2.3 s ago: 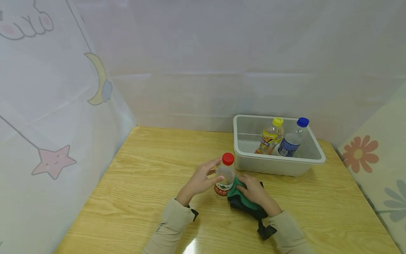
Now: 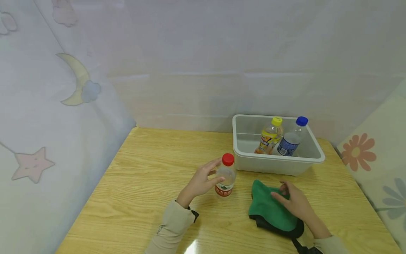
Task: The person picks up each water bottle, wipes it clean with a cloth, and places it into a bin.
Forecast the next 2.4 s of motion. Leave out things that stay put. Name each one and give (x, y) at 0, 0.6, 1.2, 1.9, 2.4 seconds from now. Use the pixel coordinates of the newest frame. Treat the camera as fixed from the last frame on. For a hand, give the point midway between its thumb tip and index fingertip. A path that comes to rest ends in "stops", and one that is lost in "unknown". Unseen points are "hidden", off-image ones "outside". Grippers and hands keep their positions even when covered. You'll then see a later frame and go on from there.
clear water bottle with red cap and label: (225, 176) (226, 177) (228, 171) (238, 146) (246, 130)
left hand: (229, 169) (229, 169) (231, 164) (240, 135) (249, 119)
right hand: (281, 188) (322, 167) (321, 156) stops

